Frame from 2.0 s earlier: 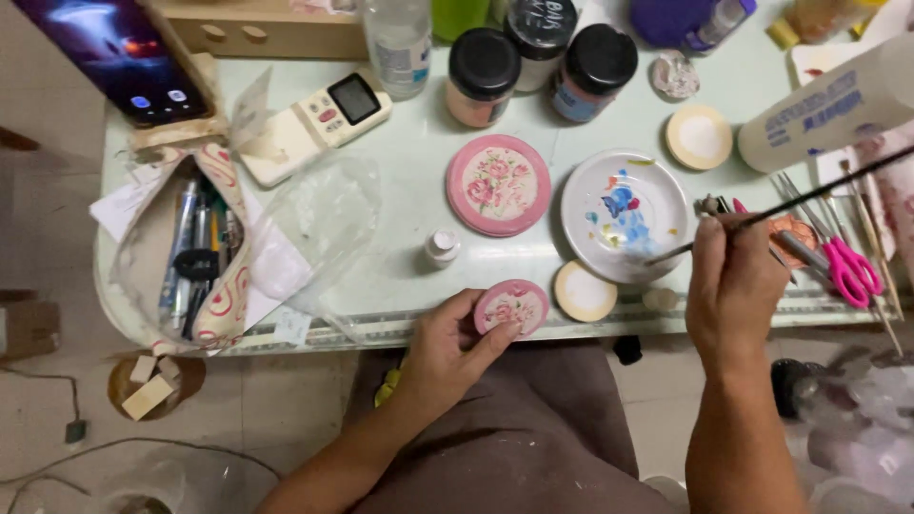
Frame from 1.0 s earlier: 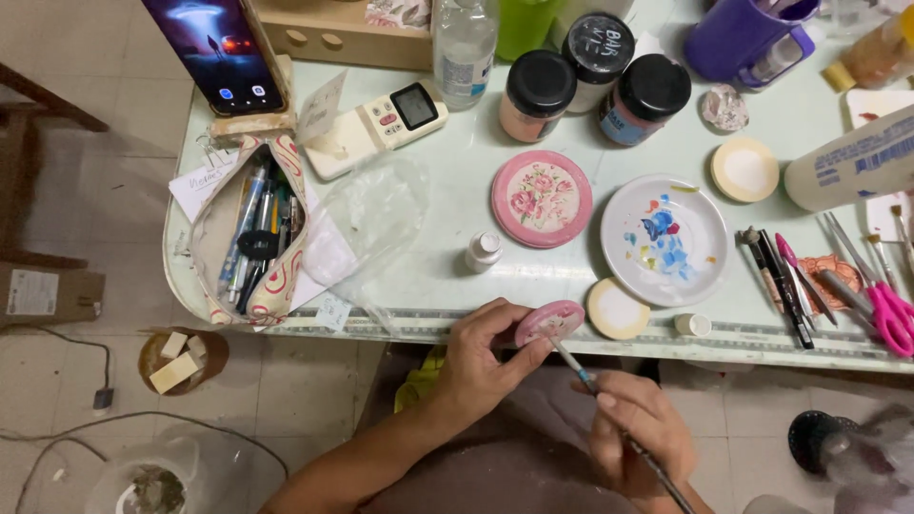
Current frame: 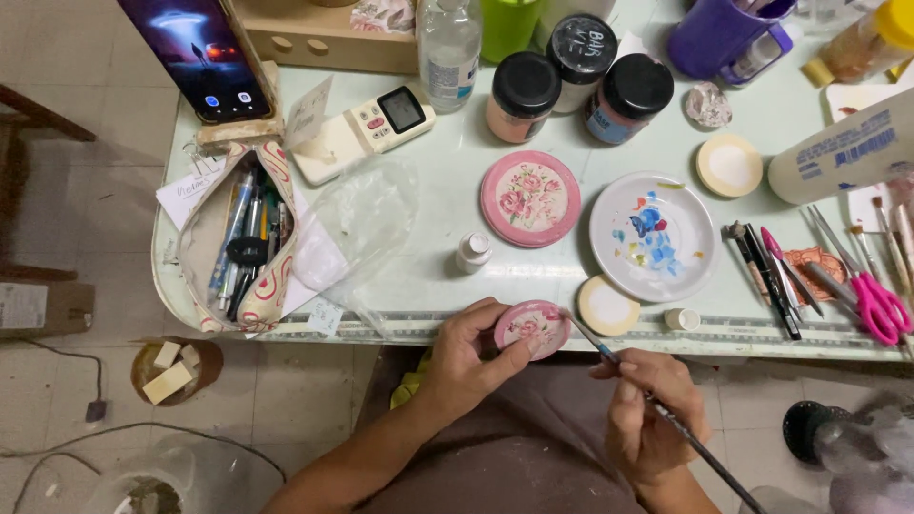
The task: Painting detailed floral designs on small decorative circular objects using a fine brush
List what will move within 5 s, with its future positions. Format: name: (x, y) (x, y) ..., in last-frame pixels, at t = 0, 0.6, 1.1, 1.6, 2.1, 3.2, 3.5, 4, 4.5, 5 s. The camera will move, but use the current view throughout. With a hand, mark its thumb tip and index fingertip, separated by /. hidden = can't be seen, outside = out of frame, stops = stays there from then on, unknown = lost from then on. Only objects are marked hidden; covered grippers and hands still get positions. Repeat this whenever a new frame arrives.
long dark-handled paintbrush: (661, 410) (638, 440) (639, 434) (648, 433) (655, 435) (592, 439) (607, 432) (581, 435) (622, 412) (645, 418)
left hand: (533, 341)/(524, 341) (528, 333)/(528, 320) (528, 332)/(526, 321) (528, 331)/(527, 315) (532, 345)/(523, 306) (536, 347)/(542, 324) (536, 344)/(542, 309) (538, 342)/(541, 310) (532, 348)/(533, 305) (528, 349)/(515, 330)
right hand: (631, 382)/(627, 371) (623, 431)/(617, 421) (620, 415)/(622, 412) (628, 417)/(632, 412) (642, 422)/(661, 419) (564, 428)/(567, 412) (572, 417)/(581, 403) (557, 438)/(557, 417) (618, 417)/(618, 396) (639, 414)/(641, 399)

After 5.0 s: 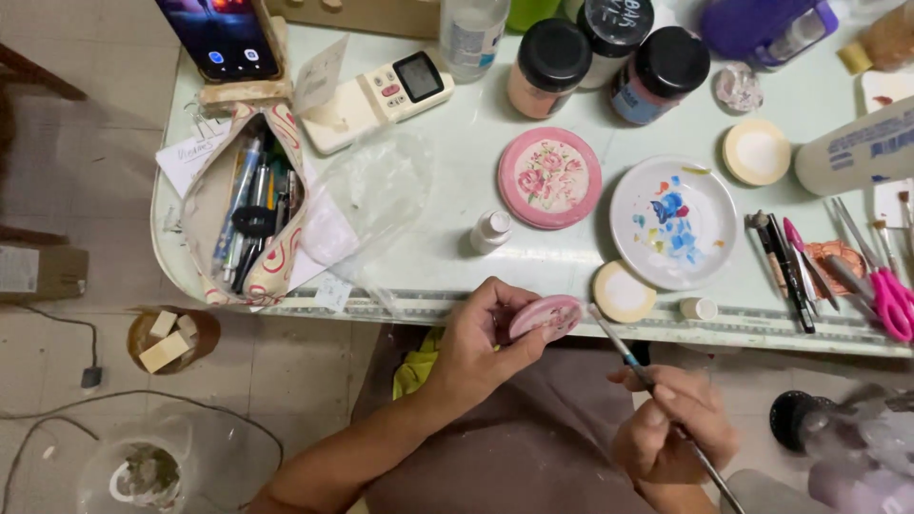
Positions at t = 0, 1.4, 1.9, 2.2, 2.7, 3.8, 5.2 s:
small pink floral lid: (546, 318) (548, 314) (551, 323) (552, 323) (533, 311) (469, 255) (475, 259)
large pink floral lid: (548, 177) (548, 177) (548, 177) (548, 177) (548, 177) (562, 223) (556, 318)
long dark-handled paintbrush: (667, 410) (644, 412) (635, 408) (631, 414) (661, 396) (631, 255) (646, 418)
left hand: (547, 334)/(533, 314) (555, 327)/(553, 309) (558, 339)/(560, 305) (556, 339)/(558, 318) (537, 323)/(531, 282) (510, 310)/(482, 256) (545, 334)/(535, 304)
right hand: (661, 405)/(663, 390) (634, 398)/(637, 396) (616, 394)/(625, 390) (615, 394)/(618, 399) (642, 386)/(637, 373) (531, 280)/(628, 212) (628, 406)/(621, 396)

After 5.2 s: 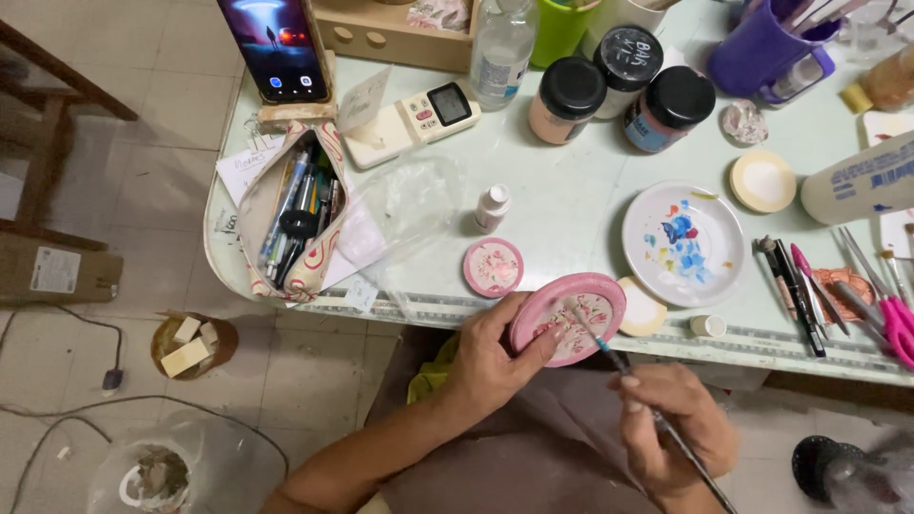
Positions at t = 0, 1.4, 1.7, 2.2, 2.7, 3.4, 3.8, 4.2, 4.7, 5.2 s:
long dark-handled paintbrush: (651, 408) (867, 406) (888, 416) (851, 333) (851, 296) (675, 404) (662, 411) (685, 416) (681, 418) (712, 431)
left hand: (558, 331)/(549, 305) (558, 337)/(550, 311) (558, 338)/(549, 312) (559, 339)/(550, 314) (567, 339)/(561, 322) (566, 343)/(558, 314) (566, 344)/(557, 315) (562, 338)/(549, 316) (562, 341)/(544, 320) (553, 333)/(535, 308)
right hand: (635, 397)/(628, 388) (796, 356)/(782, 357) (816, 360)/(798, 362) (774, 303)/(765, 311) (777, 280)/(769, 289) (649, 382)/(651, 365) (631, 389)/(632, 373) (673, 406)/(680, 391) (660, 390)/(664, 384) (698, 410)/(696, 402)

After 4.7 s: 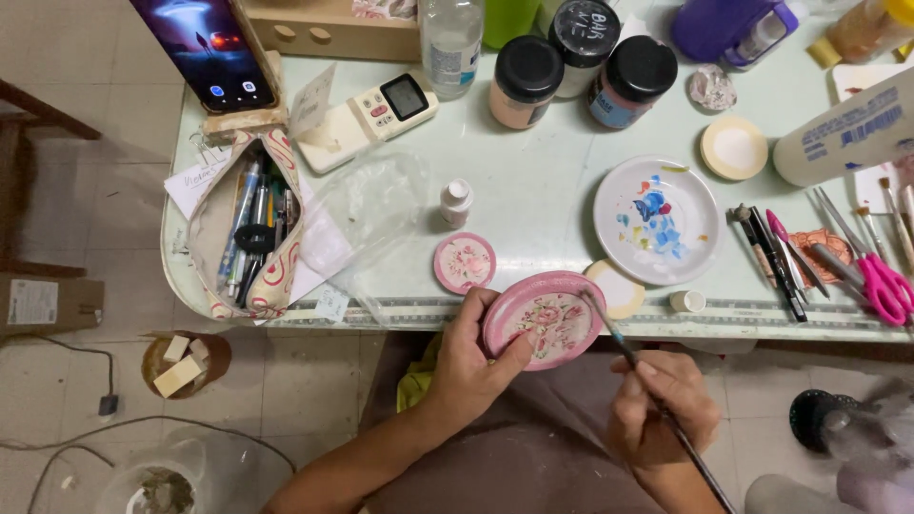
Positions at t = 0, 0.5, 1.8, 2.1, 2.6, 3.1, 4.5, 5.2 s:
large pink floral lid: (544, 320) (539, 312) (531, 307) (532, 307) (524, 300) (521, 295) (540, 327) (533, 326)
long dark-handled paintbrush: (660, 403) (690, 414) (636, 443) (633, 438) (651, 437) (632, 438) (614, 421) (615, 420)
left hand: (534, 336)/(515, 315) (524, 328)/(506, 303) (522, 323)/(503, 295) (521, 323)/(502, 295) (509, 315)/(489, 283) (508, 311)/(487, 274) (542, 338)/(515, 318) (541, 335)/(519, 317)
right hand: (638, 375)/(640, 370) (675, 394)/(673, 386) (625, 454)/(629, 435) (611, 448)/(614, 423) (631, 453)/(643, 430) (613, 467)/(621, 431) (596, 408)/(599, 393) (608, 428)/(607, 415)

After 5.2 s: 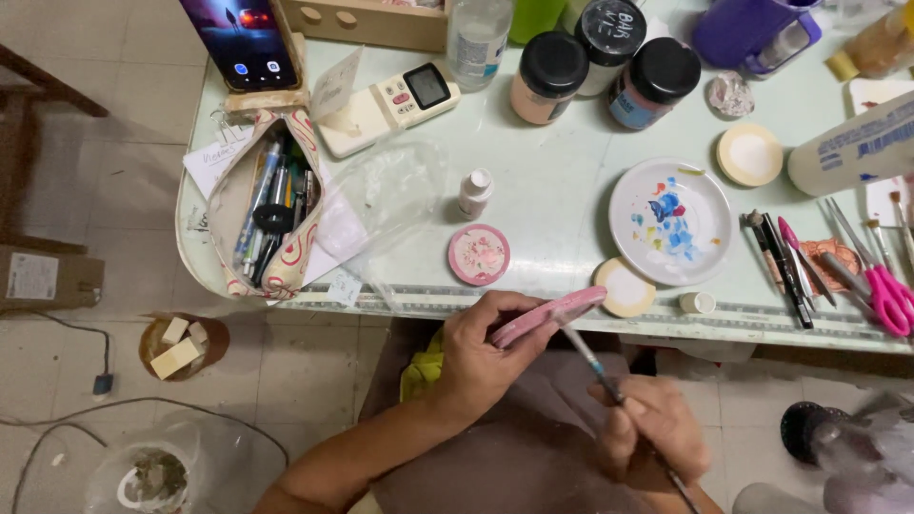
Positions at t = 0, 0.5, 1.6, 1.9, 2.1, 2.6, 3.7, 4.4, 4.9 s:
large pink floral lid: (550, 316) (550, 326) (543, 324) (542, 323) (544, 322) (538, 308) (534, 294) (538, 287) (534, 284)
long dark-handled paintbrush: (628, 411) (749, 398) (783, 408) (779, 415) (779, 442) (707, 447) (663, 442) (664, 432) (617, 439)
left hand: (557, 325)/(537, 306) (547, 328)/(536, 301) (540, 319)/(541, 292) (539, 318)/(540, 286) (539, 317)/(540, 287) (528, 298)/(525, 268) (513, 288)/(510, 255) (515, 299)/(504, 258) (512, 297)/(501, 261)
right hand: (621, 418)/(620, 406) (730, 375)/(739, 377) (738, 387)/(742, 388) (719, 395)/(725, 388) (727, 421)/(722, 417) (696, 444)/(706, 435) (663, 464)/(672, 440) (658, 435)/(665, 424) (610, 446)/(609, 429)

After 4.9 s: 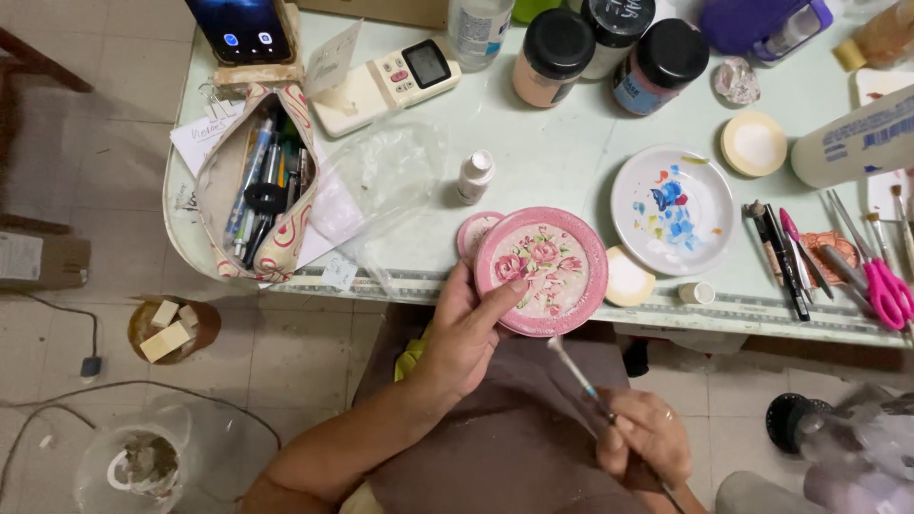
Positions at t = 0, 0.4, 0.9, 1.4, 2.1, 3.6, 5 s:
large pink floral lid: (541, 271) (542, 272) (561, 320) (553, 321) (557, 316) (549, 318) (548, 318)
long dark-handled paintbrush: (620, 428) (589, 431) (682, 414) (646, 399) (661, 413) (603, 414) (876, 422)
left hand: (519, 284)/(507, 247) (526, 289)/(509, 246) (559, 326)/(516, 289) (561, 324)/(538, 293) (564, 322)/(544, 300) (559, 324)/(549, 296) (537, 324)/(523, 267)
right hand: (613, 435)/(612, 418) (583, 441)/(593, 429) (680, 436)/(694, 408) (630, 387)/(637, 384) (648, 402)/(651, 383) (591, 427)/(599, 420) (822, 373)/(821, 370)

